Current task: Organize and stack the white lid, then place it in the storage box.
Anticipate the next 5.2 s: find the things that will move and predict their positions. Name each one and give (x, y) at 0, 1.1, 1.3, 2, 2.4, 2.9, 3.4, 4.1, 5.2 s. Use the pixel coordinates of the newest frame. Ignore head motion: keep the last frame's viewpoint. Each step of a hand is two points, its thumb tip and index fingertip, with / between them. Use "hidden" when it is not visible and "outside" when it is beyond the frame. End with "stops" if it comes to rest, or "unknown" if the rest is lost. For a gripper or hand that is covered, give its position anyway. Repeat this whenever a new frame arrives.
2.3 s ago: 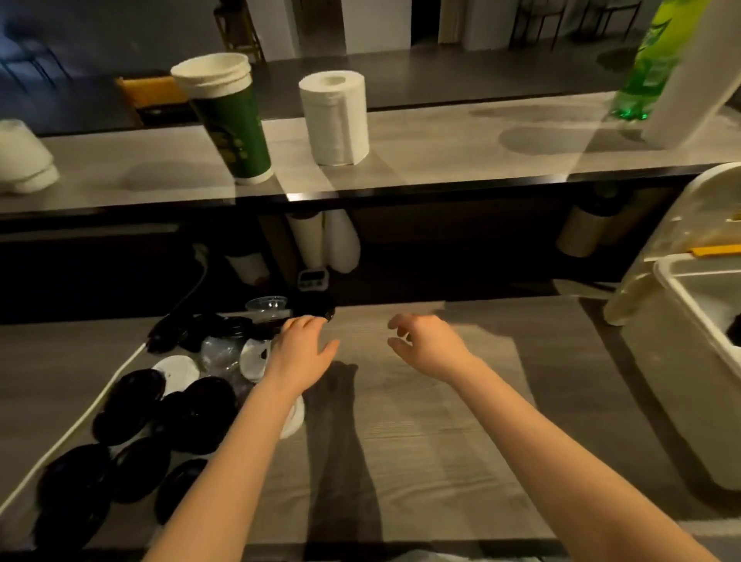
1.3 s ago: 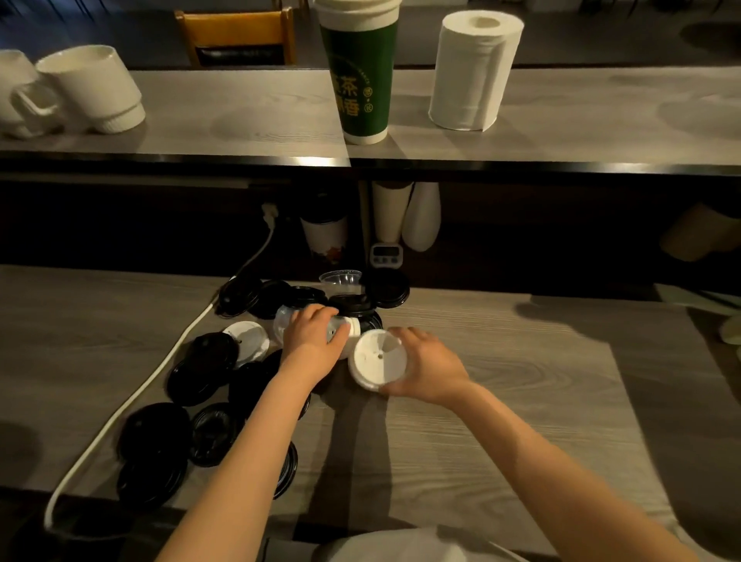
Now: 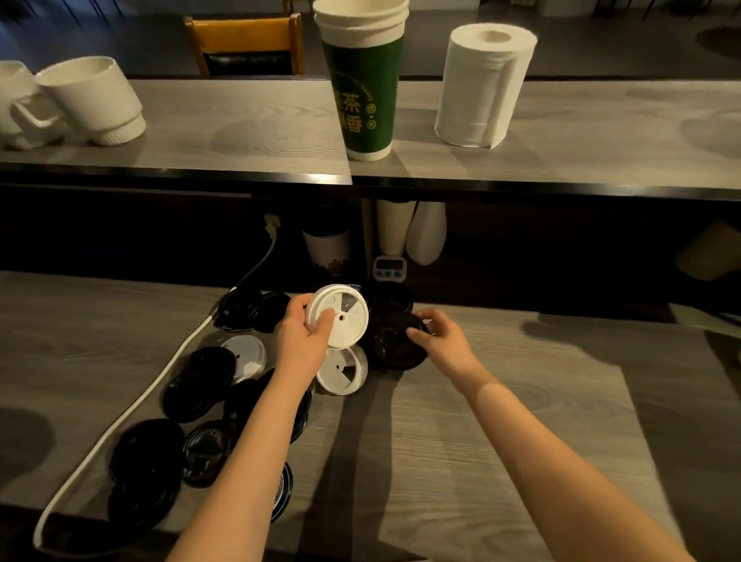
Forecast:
white cup lid: (338, 315) outside outside outside outside outside outside outside outside
black cup lid: (399, 341) outside outside outside outside outside outside stops
left hand: (330, 309)/(319, 297) outside outside outside outside outside outside outside outside
right hand: (406, 330)/(411, 320) outside outside outside outside outside outside outside outside

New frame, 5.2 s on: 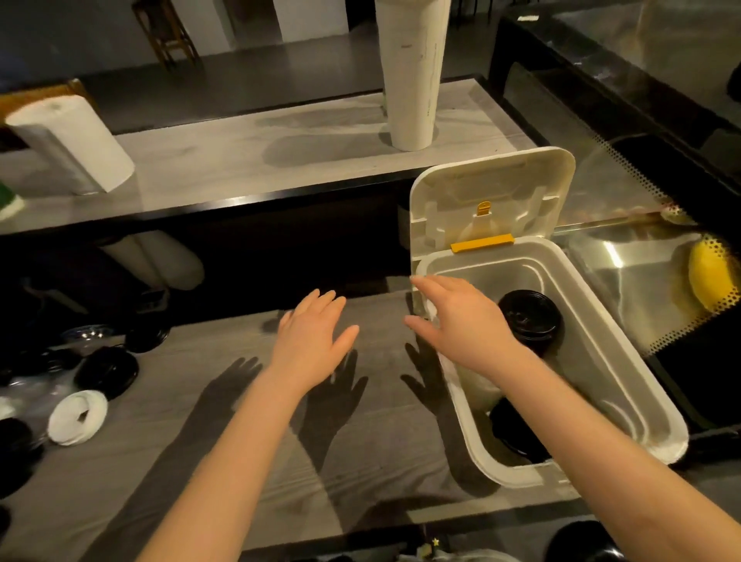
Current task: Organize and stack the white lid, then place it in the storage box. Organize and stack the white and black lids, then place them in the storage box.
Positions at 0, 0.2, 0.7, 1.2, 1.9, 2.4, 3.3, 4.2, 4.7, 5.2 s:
white cup lid: (78, 417) (78, 417) (78, 417) (98, 413) (93, 354) (160, 348) (176, 331) (498, 339) (481, 356) (485, 359)
black lid with stopper tab: (106, 372) (106, 372) (106, 372) (106, 372) (106, 372) (110, 376) (86, 331) (379, 314) (398, 318) (404, 322)
left hand: (356, 321)/(343, 288) (276, 336)/(259, 306) (105, 391)/(96, 368) (71, 440)/(64, 389) (48, 393)/(27, 340) (110, 379)/(97, 357) (108, 355)/(83, 299) (403, 341)/(373, 271) (422, 345)/(387, 274) (428, 347)/(388, 276)
right hand: (401, 312)/(408, 266) (314, 325)/(315, 281) (139, 367)/(154, 338) (105, 387)/(129, 365) (59, 355)/(79, 338) (137, 338)/(159, 330) (172, 311)/(182, 310) (504, 313)/(502, 311) (479, 339)/(484, 301) (483, 376)/(483, 338)

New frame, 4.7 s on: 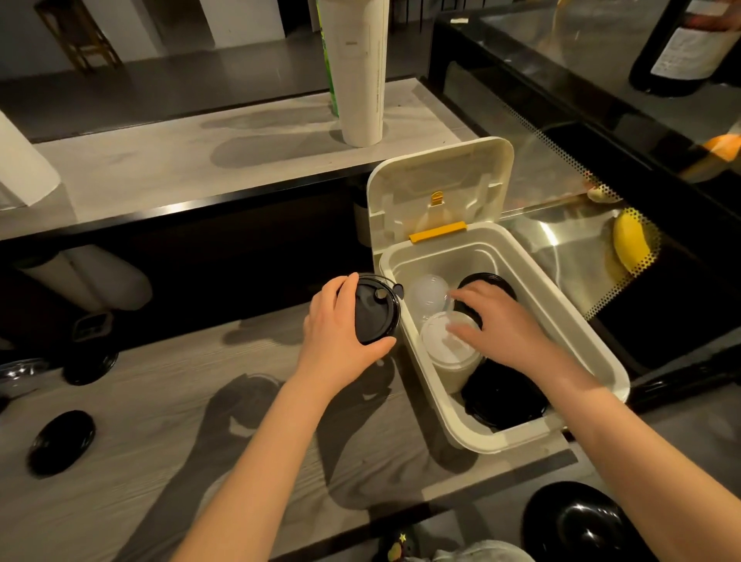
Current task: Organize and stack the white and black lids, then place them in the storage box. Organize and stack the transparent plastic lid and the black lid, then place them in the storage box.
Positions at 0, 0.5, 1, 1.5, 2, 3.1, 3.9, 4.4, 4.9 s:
black lid with stopper tab: (369, 308) (375, 310) (441, 289) (527, 366) (513, 383) stops
black cup lid: (61, 442) (61, 442) (61, 442) (61, 442) (61, 442) (61, 442) (54, 440) (18, 428) (15, 406)
left hand: (394, 333)/(354, 267) (401, 333)/(355, 269) (461, 328)/(424, 224) (457, 350)/(452, 344) (455, 347)/(455, 348) (288, 326)/(275, 294) (76, 463)/(47, 410) (17, 422)/(27, 407) outside
right hand: (446, 322)/(448, 285) (454, 356)/(449, 321) (444, 274)/(443, 247) (524, 349)/(501, 327) (511, 393)/(497, 336) (341, 319)/(345, 282) (78, 417)/(96, 388) (28, 413)/(55, 386) (30, 395)/(37, 392)

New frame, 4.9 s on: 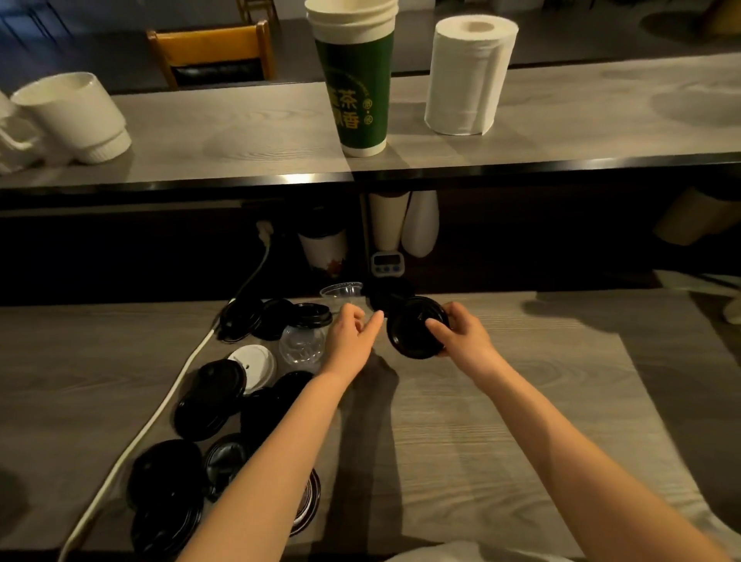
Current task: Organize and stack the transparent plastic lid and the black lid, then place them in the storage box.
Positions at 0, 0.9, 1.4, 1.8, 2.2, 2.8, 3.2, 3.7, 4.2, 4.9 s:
black cup lid: (417, 327) (479, 321) (732, 330) outside outside outside outside outside stops
transparent plastic lid: (343, 293) (396, 300) (583, 290) outside outside outside outside outside outside hidden
left hand: (378, 312)/(367, 318) (403, 309)/(390, 277) (593, 288)/(567, 258) outside outside outside outside outside outside outside
right hand: (427, 320)/(429, 319) (490, 314)/(489, 305) (715, 321)/(721, 297) outside outside outside outside outside outside outside

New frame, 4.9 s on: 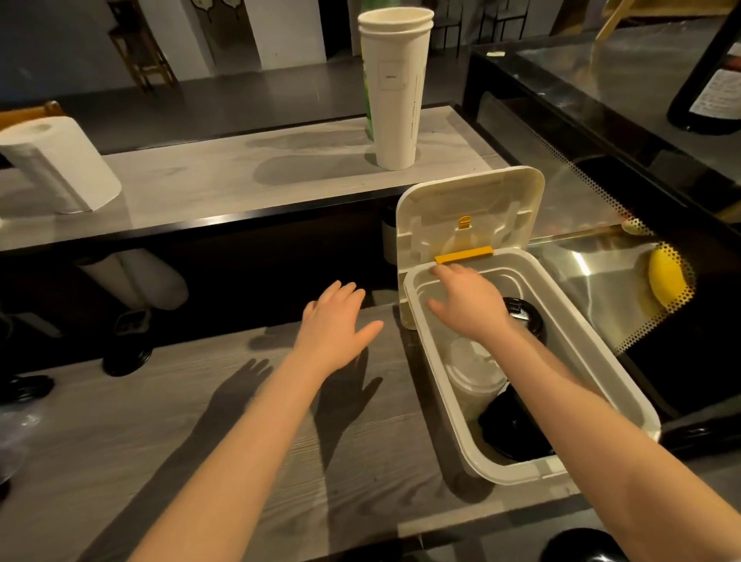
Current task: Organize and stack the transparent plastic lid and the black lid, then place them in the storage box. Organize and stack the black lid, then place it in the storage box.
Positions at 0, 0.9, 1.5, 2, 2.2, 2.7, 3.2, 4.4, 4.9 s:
black cup lid: (127, 356) (127, 356) (127, 356) (126, 366) (128, 369) (72, 364) (44, 361) outside outside
black cup lid: (28, 388) (28, 388) (28, 388) (27, 399) (26, 398) (10, 384) (30, 383) outside outside
black lid with stopper tab: outside outside outside outside outside outside hidden outside (11, 428)
left hand: (381, 316)/(363, 281) (86, 400)/(78, 376) outside (27, 399)/(13, 391) (29, 401)/(15, 381) (9, 391)/outside outside outside outside
right hand: (425, 297)/(430, 266) (145, 378)/(157, 356) (104, 392)/(120, 358) (94, 389)/(118, 368) (101, 389)/(123, 364) (27, 389)/(65, 341) (5, 394)/(28, 337) outside/(6, 446) (21, 427)/(37, 420)

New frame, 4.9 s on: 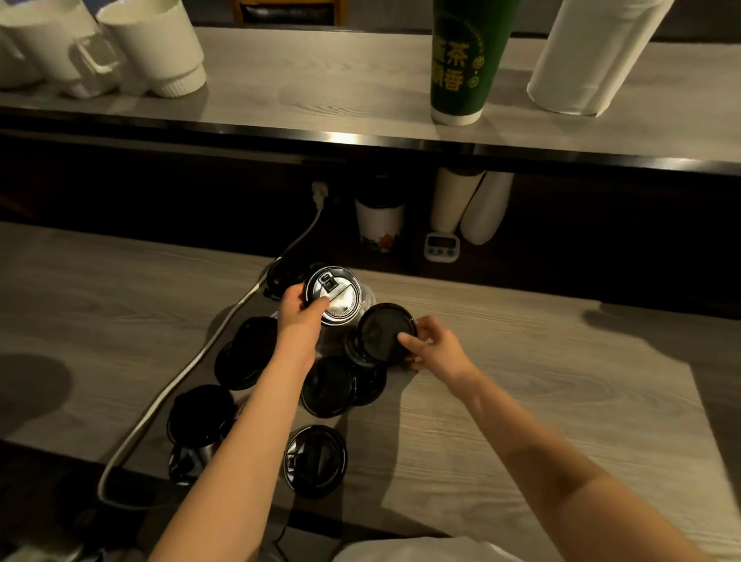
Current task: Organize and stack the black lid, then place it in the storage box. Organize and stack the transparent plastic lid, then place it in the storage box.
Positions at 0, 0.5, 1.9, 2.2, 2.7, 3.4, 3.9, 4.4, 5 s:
black cup lid: (332, 294) (388, 291) outside outside outside outside outside outside hidden
black cup lid: (332, 297) (389, 293) outside outside outside hidden hidden hidden hidden
black lid with stopper tab: (386, 333) (481, 302) outside outside outside outside outside outside hidden
left hand: (326, 300)/(319, 284) (382, 293)/(373, 276) outside outside outside outside outside (699, 389)/(651, 336) (403, 343)/(375, 305)
right hand: (398, 335)/(409, 333) (503, 299)/(502, 300) outside outside outside outside outside outside (478, 356)/(475, 323)

